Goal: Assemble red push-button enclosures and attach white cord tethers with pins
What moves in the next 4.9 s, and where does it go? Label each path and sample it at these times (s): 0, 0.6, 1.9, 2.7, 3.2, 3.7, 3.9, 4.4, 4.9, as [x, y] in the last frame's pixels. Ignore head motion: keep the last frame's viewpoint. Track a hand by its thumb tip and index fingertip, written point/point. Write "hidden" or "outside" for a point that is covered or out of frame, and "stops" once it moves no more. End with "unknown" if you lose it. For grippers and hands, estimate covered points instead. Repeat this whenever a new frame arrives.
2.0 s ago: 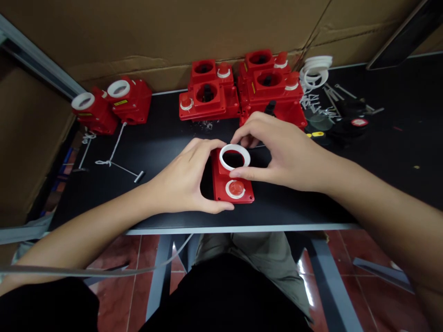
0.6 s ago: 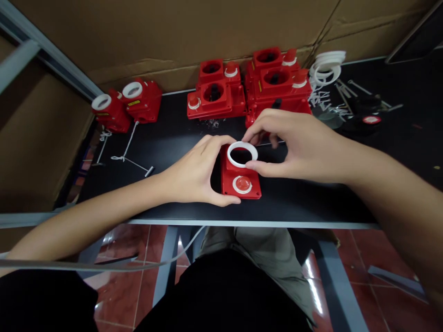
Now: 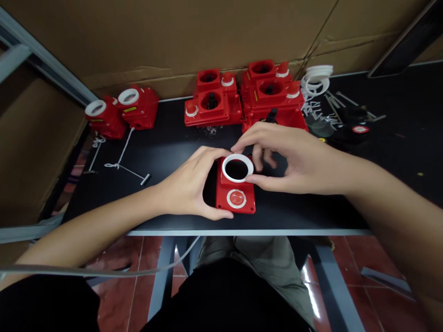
white threaded ring: [237, 168] [238, 168] [234, 159] [238, 168] [237, 164] [236, 162] [238, 166] [237, 162] [239, 168]
left hand: [233, 224]/[234, 161] [234, 222]/[237, 161] [234, 210]/[228, 152] [235, 219]/[234, 158] [236, 219]/[232, 156] [235, 216]/[233, 154] [236, 220]/[232, 157] [235, 218]/[233, 154] [235, 220]/[237, 159]
right hand: [241, 185]/[230, 162] [238, 191]/[235, 160] [240, 171]/[231, 157] [228, 194]/[227, 157] [237, 187]/[237, 161] [247, 181]/[234, 153] [238, 187]/[226, 155] [243, 183]/[237, 158] [238, 193]/[245, 163]

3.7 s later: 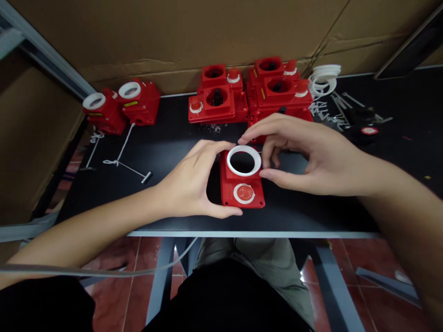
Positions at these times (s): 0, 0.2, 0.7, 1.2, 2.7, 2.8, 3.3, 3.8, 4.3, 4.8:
right hand: [255, 180]/[242, 151] [246, 187]/[233, 153] [251, 183]/[244, 156] [246, 194]/[252, 162] [252, 184]/[238, 158] [251, 184]/[236, 159] [239, 196]/[252, 159] [248, 181]/[233, 153] [242, 184]/[226, 154] [247, 186]/[234, 161]

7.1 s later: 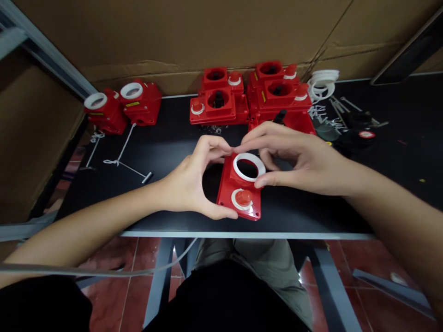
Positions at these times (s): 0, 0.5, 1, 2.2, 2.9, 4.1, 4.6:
red enclosure cover with indicator lamp: [240, 188] [239, 199] [239, 190] [237, 191] [236, 188] [239, 189] [244, 180]
white threaded ring: [249, 167] [254, 180] hidden [247, 173] [249, 172] [238, 171] [238, 165]
left hand: [231, 233]/[224, 156] [220, 246]/[221, 165] [233, 244]/[215, 163] [238, 226]/[226, 173] [232, 222]/[222, 171] [238, 226]/[239, 166] [233, 198]/[243, 156]
right hand: [248, 191]/[229, 160] [259, 203]/[232, 173] unknown

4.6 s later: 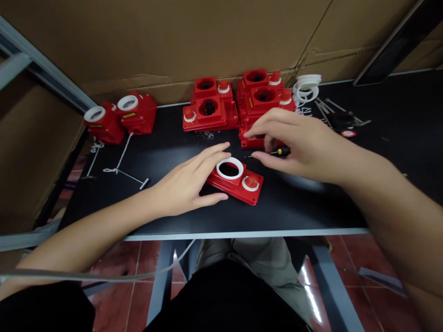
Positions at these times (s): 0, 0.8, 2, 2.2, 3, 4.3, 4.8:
red enclosure cover with indicator lamp: [236, 182] [230, 180] [227, 175] [227, 175] [235, 216] [167, 157] [163, 155]
white threaded ring: [230, 168] [220, 174] [217, 170] [217, 171] [208, 206] [155, 158] [152, 149]
red enclosure base with switch block: [258, 136] [258, 136] [264, 130] [262, 131] [238, 140] [219, 168] [224, 172]
black and yellow screwdriver: [280, 152] [280, 152] [280, 152] [280, 152] hidden [293, 180] [291, 159]
left hand: [227, 200]/[234, 160] [219, 194]/[209, 183] [218, 191]/[221, 165] [215, 189]/[220, 164] [214, 233]/[217, 189] [166, 175]/[163, 151] [209, 186]/[215, 166]
right hand: [253, 157]/[240, 145] [299, 115]/[297, 117] [276, 143]/[278, 145] [276, 144]/[277, 146] [254, 156]/[259, 161] [285, 182]/[302, 180] [349, 103]/[329, 101]

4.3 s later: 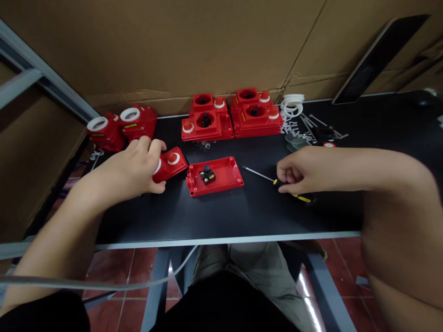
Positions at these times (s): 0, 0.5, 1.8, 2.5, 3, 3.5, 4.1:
white threaded ring: [155, 166] [151, 156] stops
red enclosure base with switch block: [215, 176] [221, 180] [230, 186] [227, 186] [225, 180] [221, 176] [219, 175]
black and yellow screwdriver: [284, 187] [282, 167] stops
black push button with red label: [327, 146] [327, 146] [330, 144] [334, 132] [309, 123] [298, 124] [294, 127]
black push button with red label: hidden hidden hidden hidden [298, 128] [292, 130] [289, 132]
left hand: [165, 182]/[163, 159] [206, 193]/[212, 174] [215, 203]/[215, 175] [213, 202]/[213, 175] [211, 200]/[212, 169] [212, 199]/[211, 161] [212, 199]/[211, 159]
right hand: [278, 189]/[292, 188] [327, 120]/[311, 118] [319, 150]/[332, 139] [321, 130]/[340, 127] [315, 126]/[312, 120] [300, 129]/[299, 123] [294, 130]/[291, 126]

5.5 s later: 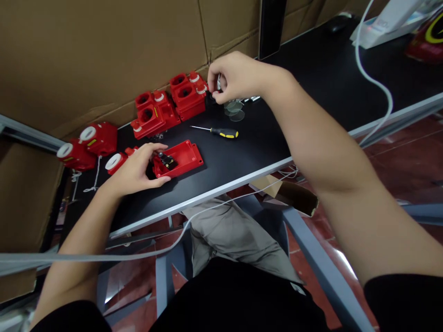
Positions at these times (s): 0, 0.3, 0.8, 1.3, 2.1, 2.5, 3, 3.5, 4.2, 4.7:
red enclosure base with switch block: [177, 160] [177, 161] [186, 166] [185, 168] [187, 169] [189, 170] [182, 169] [186, 170] [170, 168] [170, 168]
black push button with red label: [216, 94] [214, 97] [194, 118] [185, 136] [178, 147] [175, 152] [166, 156] [166, 166] [169, 164] [170, 165]
black push button with red label: [211, 101] [207, 115] stops
left hand: [172, 179]/[166, 149] [172, 179]/[167, 149] [180, 186]/[173, 158] [180, 189]/[175, 160] [183, 192]/[179, 166] [188, 193]/[182, 166] [184, 191]/[179, 166] [186, 193]/[179, 168] [168, 173]/[163, 167] [168, 171]/[166, 174]
right hand: [204, 103]/[205, 93] [215, 98]/[210, 100] [197, 124]/[194, 117] [191, 136]/[178, 142] [178, 152]/[178, 149] [175, 159]/[174, 153] [172, 155]/[164, 158] [167, 170]/[162, 167] [167, 171]/[165, 164] [168, 176]/[168, 165]

